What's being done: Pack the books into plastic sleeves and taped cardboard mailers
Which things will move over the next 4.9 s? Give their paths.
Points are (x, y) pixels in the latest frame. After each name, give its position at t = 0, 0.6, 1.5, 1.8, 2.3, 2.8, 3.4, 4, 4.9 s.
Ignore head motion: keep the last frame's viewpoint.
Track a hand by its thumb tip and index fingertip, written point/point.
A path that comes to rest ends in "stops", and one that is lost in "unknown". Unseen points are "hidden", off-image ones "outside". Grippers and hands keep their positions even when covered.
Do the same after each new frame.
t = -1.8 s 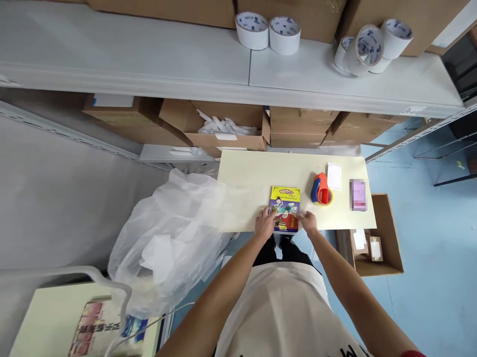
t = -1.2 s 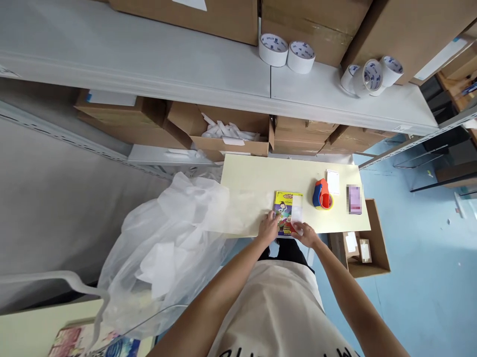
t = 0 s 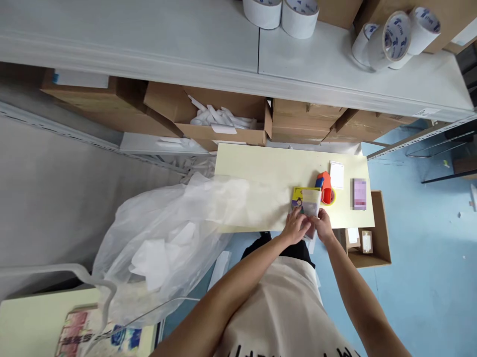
yellow and purple book: (305, 209) (283, 206) (280, 207) (299, 205) (278, 198) (278, 200) (291, 202) (265, 204) (255, 180)
translucent white wrapping sheet: (265, 205) (251, 205) (251, 207) (266, 203) (259, 200) (263, 201) (279, 203) (265, 207) (255, 183)
left hand: (307, 225)/(306, 218) (279, 210)/(280, 203) (270, 214)/(267, 206) (288, 213)/(288, 206) (268, 202)/(272, 199) (269, 208)/(263, 201) (288, 214)/(285, 207) unknown
right hand: (308, 216)/(312, 213) (286, 219)/(287, 210) (290, 216)/(295, 207) (306, 212)/(304, 205) (276, 210)/(283, 199) (286, 212)/(292, 203) (298, 210)/(299, 201) (271, 217)/(279, 205) (264, 204)/(268, 190)

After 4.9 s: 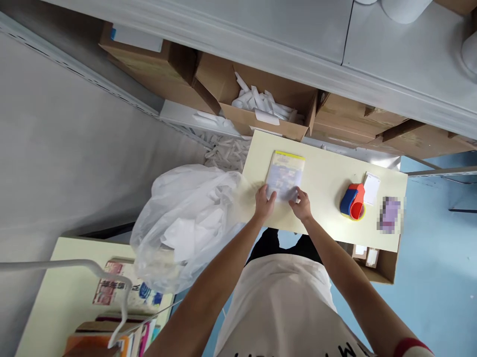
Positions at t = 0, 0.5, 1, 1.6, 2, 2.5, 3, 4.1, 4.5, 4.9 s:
yellow and purple book: (285, 176) (272, 159) stops
translucent white wrapping sheet: (284, 178) (271, 162) stops
left hand: (274, 192)/(268, 184) (261, 175)/(257, 169) (268, 208)/(264, 196) (266, 249)/(263, 238) (252, 314)/(246, 296) outside outside outside outside outside
right hand: (289, 201)/(294, 188) (278, 187)/(279, 174) (287, 215)/(291, 201) (297, 246)/(296, 235) (275, 288)/(274, 274) outside outside outside outside outside

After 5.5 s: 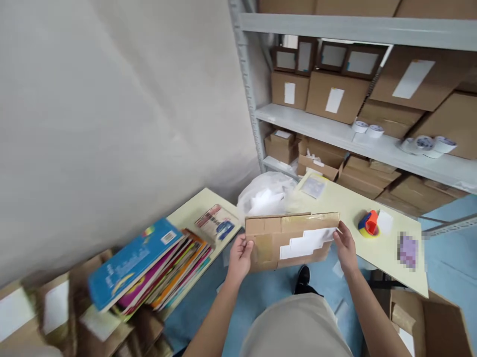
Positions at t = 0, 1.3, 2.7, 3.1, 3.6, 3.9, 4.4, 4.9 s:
cardboard mailer box with white labels: (292, 240) (336, 196) (341, 195) (340, 195) (340, 195) (344, 193) (346, 193) (346, 197)
left hand: (252, 240)/(252, 239) (322, 181)/(321, 182) (325, 189)/(324, 187) (323, 190)/(319, 183) (325, 191)/(326, 184) (339, 201)/(340, 186) (340, 202)/(342, 186) (338, 207)/(345, 191)
right hand: (334, 230)/(336, 219) (359, 209)/(362, 209) (358, 208)/(356, 205) (357, 200)/(367, 192) (357, 202)/(359, 195) (359, 199)/(362, 194) (359, 221)/(365, 216) (379, 217)/(385, 212)

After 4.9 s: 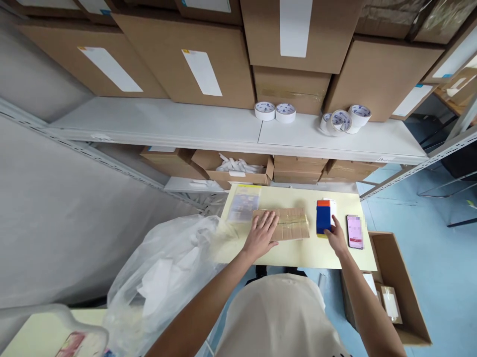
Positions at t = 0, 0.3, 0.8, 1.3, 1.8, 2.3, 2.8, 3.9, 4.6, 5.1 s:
cardboard mailer box with white labels: (283, 225) (289, 238) (281, 245) (281, 245) (281, 245) (284, 240) (285, 241) (279, 234) (273, 232) (277, 233)
orange and blue tape dispenser: (323, 218) (314, 224) (298, 235) (301, 238) (304, 236) (308, 241) (308, 242) (323, 237) (329, 234) (323, 231)
left hand: (278, 241)/(280, 216) (282, 255)/(288, 227) (276, 221)/(283, 226) (283, 225)/(283, 227) (260, 219)/(260, 223) (261, 226)/(262, 226) (262, 237)/(260, 221) (267, 249)/(272, 214) (302, 251)/(307, 231) (304, 245)/(310, 232)
right hand: (325, 229)/(330, 214) (325, 216)/(321, 218) (307, 225)/(305, 226) (311, 230)/(308, 229) (310, 230)/(309, 230) (312, 234)/(312, 234) (313, 235)/(312, 234) (325, 230)/(323, 234) (325, 229)/(333, 233) (319, 223)/(322, 221)

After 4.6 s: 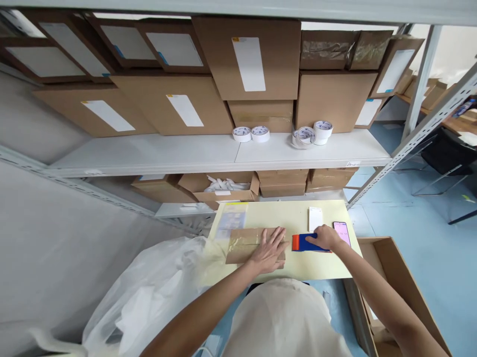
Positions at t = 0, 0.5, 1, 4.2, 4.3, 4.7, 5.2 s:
cardboard mailer box with white labels: (255, 246) (261, 247) (258, 243) (256, 260) (258, 259) (258, 259) (264, 253)
left hand: (286, 263)/(291, 242) (289, 257)/(295, 242) (289, 253)/(293, 239) (233, 254)/(238, 249) (230, 255)/(231, 245) (238, 259)/(236, 260) (249, 277)/(242, 243)
right hand: (307, 238)/(316, 241) (301, 232)/(305, 230) (305, 238)/(311, 243) unknown

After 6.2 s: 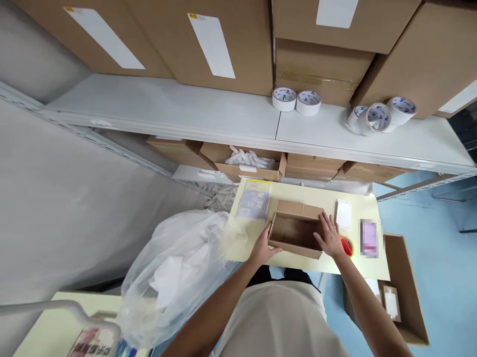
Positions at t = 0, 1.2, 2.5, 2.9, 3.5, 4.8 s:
yellow and purple book: (255, 199) (256, 201) (301, 230) (300, 237) (296, 234) (296, 234)
translucent white wrapping sheet: (254, 202) (255, 204) (300, 233) (300, 240) (296, 237) (296, 237)
cardboard mailer box with white labels: (297, 230) (298, 240) (297, 241) (297, 241) (297, 242) (294, 232)
left hand: (279, 249)/(270, 222) (250, 214)/(245, 206) (271, 232)/(283, 222) (282, 237)/(291, 227) (265, 236)/(257, 223) (273, 232)/(266, 220)
right hand: (314, 232)/(319, 216) (267, 249)/(267, 237) (329, 241)/(337, 228) unknown

